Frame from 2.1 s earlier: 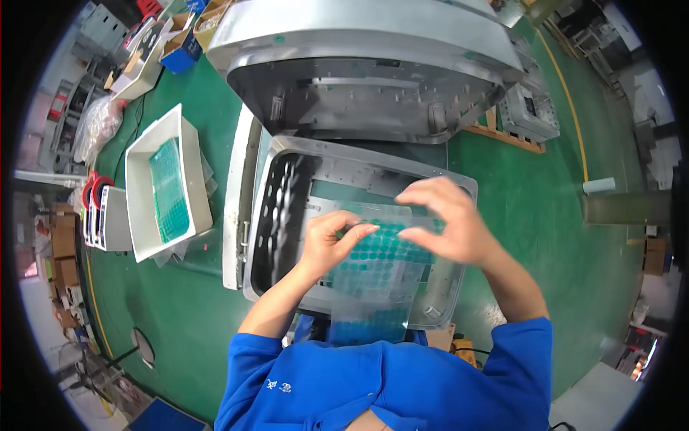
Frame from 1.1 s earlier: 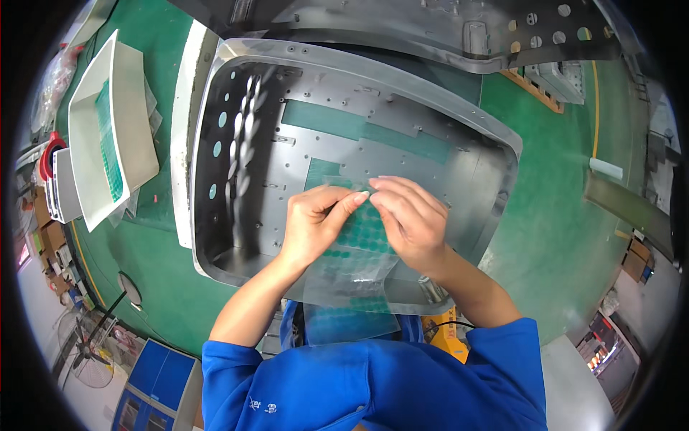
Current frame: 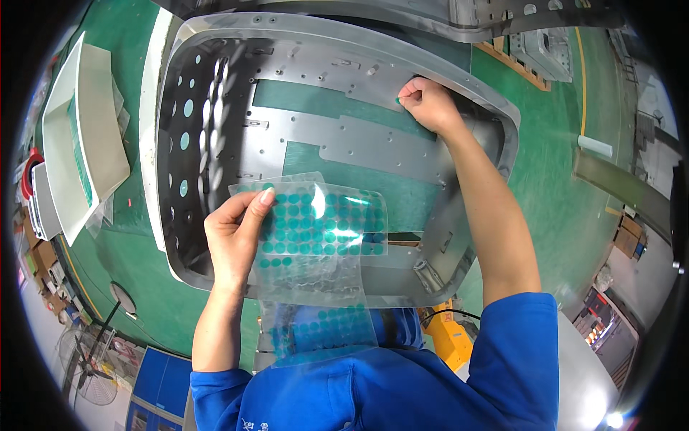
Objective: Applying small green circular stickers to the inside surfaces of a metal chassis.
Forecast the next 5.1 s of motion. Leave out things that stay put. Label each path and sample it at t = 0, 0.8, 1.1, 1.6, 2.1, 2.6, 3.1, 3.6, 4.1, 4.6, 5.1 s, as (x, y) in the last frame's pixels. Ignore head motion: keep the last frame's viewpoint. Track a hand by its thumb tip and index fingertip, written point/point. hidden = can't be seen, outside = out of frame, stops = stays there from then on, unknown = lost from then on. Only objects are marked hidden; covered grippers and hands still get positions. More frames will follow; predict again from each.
clear sheets of green dot stickers: (314, 237) (315, 235) (315, 237) (295, 250) (277, 300) (297, 320) (312, 303) (309, 288) (329, 314) stops
small green circular sticker: hidden hidden hidden hidden hidden hidden hidden (293, 238) (346, 127) stops
left hand: (271, 194)/(270, 198) (270, 191)/(271, 195) (268, 190)/(269, 195) (235, 206)/(238, 206) (238, 267)/(235, 259) (281, 287)/(275, 280) (304, 271)/(292, 268) (302, 252)/(291, 250) (318, 293)/(308, 286) stops
right hand: (402, 101)/(404, 98) (405, 102)/(406, 97) (414, 115)/(404, 94) (388, 129)/(397, 99) (315, 293)/(312, 255) (287, 289)/(280, 273) (307, 260)/(310, 250) (315, 221)/(315, 219) (357, 124)/(355, 124) stops

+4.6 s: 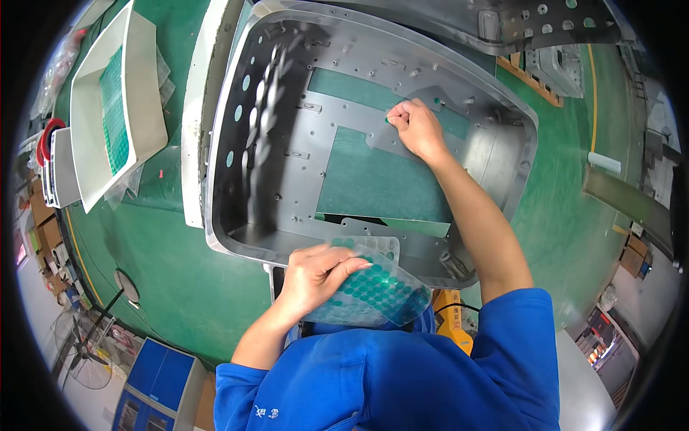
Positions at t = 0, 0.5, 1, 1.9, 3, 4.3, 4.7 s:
clear sheets of green dot stickers: (372, 286) (375, 283) (367, 274) (311, 311) (334, 290) (290, 311) (286, 306)
small green circular sticker: hidden hidden hidden (352, 266) (393, 138) stops
small green circular sticker: hidden hidden hidden hidden hidden (304, 288) (288, 273)
left hand: (363, 265)/(354, 257) (363, 265)/(354, 256) (331, 253)/(323, 252) (286, 290)/(274, 287) (303, 274)/(293, 271) (256, 295)/(246, 293) (256, 288)/(248, 286)
right hand: (393, 118)/(392, 120) (392, 119)/(394, 118) (400, 112)/(406, 100) (363, 273)/(361, 270) (399, 138)/(400, 137) (336, 266)/(328, 257) (323, 249)/(319, 249)

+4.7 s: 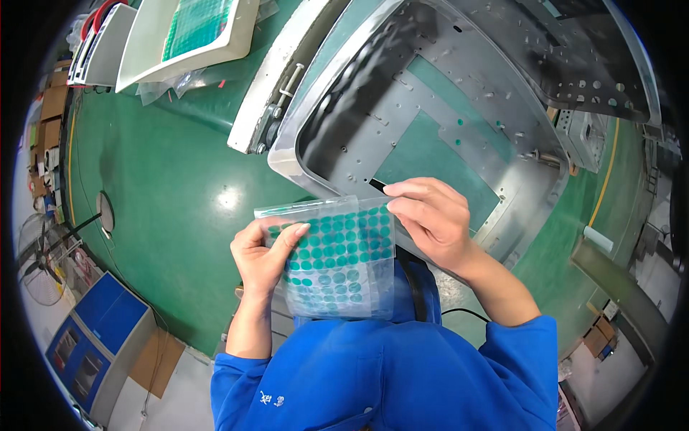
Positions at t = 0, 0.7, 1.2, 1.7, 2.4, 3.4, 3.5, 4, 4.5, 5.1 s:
clear sheets of green dot stickers: (336, 254) (333, 252) (335, 252) (327, 254) (376, 247) (276, 226) (276, 231) (290, 235) (297, 235) (303, 236)
small green circular sticker: (388, 204) (380, 132) stops
left hand: (303, 227)/(293, 223) (301, 230)/(292, 228) (303, 228)/(293, 225) (289, 230)/(279, 226) (346, 214)/(340, 212) (213, 215)/(208, 208) (218, 219)/(213, 212) (230, 221)/(228, 215) (240, 221)/(238, 216) (245, 219)/(243, 213)
right hand: (399, 203)/(399, 201) (387, 136)/(389, 134) (389, 135)/(390, 131) (397, 130)/(403, 124) (422, 234)/(422, 223) (417, 211)/(416, 209) stops

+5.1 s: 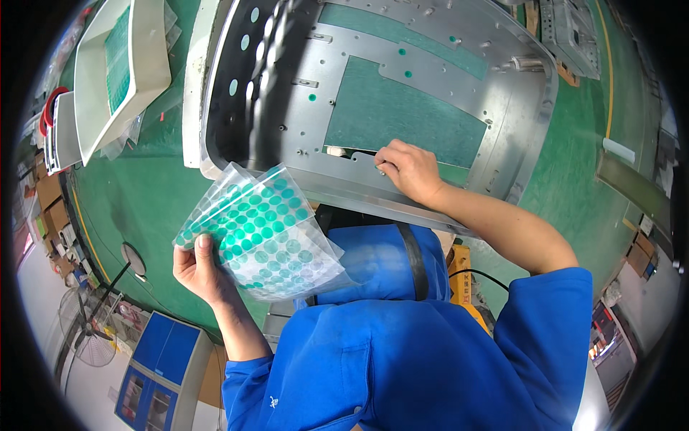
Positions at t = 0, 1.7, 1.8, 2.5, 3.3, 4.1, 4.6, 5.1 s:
clear sheets of green dot stickers: (258, 232) (401, 20) (396, 20) (391, 33) (392, 33) (394, 32) (395, 31) (371, 94)
left hand: (198, 234)/(196, 230) outside outside outside outside outside outside (341, 66)/(332, 27)
right hand: (384, 166)/(383, 162) (476, 137)/(471, 137) (469, 149)/(464, 149) (467, 164)/(467, 165) (467, 165)/(466, 165) (462, 168)/(458, 167) (452, 168)/(471, 171) (488, 132)/(491, 124)

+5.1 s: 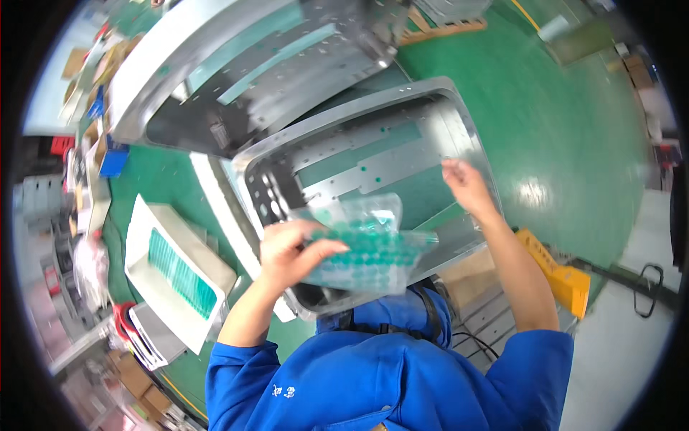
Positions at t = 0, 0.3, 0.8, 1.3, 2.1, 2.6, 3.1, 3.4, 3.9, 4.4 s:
clear sheets of green dot stickers: (361, 248) (387, 320) (432, 346) (441, 328) (441, 319) (441, 318) (405, 349) (357, 370) (342, 355) (342, 353)
small green circular sticker: hidden hidden (423, 342) (466, 252) stops
small green circular sticker: hidden hidden hidden hidden hidden hidden hidden (339, 360) (361, 295) (361, 290)
left hand: (342, 245)/(327, 234) (375, 323)/(372, 321) (416, 344)/(418, 341) (433, 324)/(427, 319) (431, 318)/(424, 313) (429, 317)/(423, 313) (384, 351)/(389, 350) (350, 363)/(350, 363) (335, 352)/(329, 346) (335, 350)/(330, 345)
right hand: (440, 177)/(441, 166) (401, 307)/(391, 296) (429, 334)/(425, 329) (467, 247)/(468, 246) (463, 248)/(465, 245) (467, 251)/(470, 241) (415, 340)/(407, 330) (346, 361)/(343, 355) (365, 297)/(366, 294) (364, 293)/(367, 291)

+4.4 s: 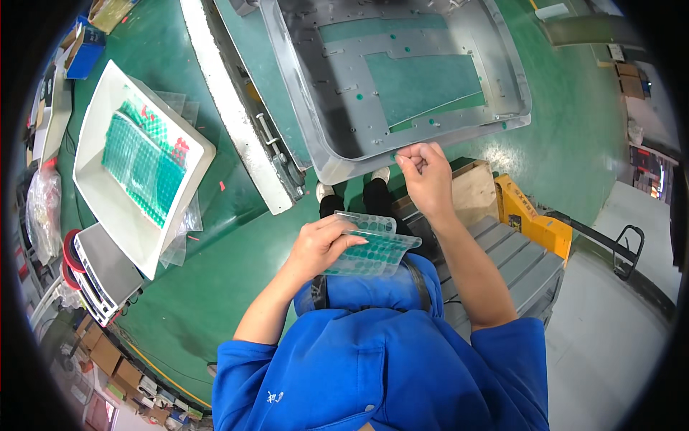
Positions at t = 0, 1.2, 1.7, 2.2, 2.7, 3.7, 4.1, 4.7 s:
clear sheets of green dot stickers: (371, 246) (321, 241) (240, 180) (105, 145) (238, 28) (408, 21) (414, 33) (412, 32)
gray metal chassis with cutouts: (398, 67) (398, 67) (421, 61) (370, 38) (370, 52) (376, 31) stops
left hand: (360, 242)/(353, 233) (295, 232)/(290, 228) (169, 123)/(178, 105) (153, 103)/(164, 96) (189, 55)/(198, 55) (376, 4)/(375, 7) (371, 10)/(369, 17) (371, 11)/(369, 17)
right hand: (400, 159)/(403, 157) (430, 133)/(451, 106) unknown

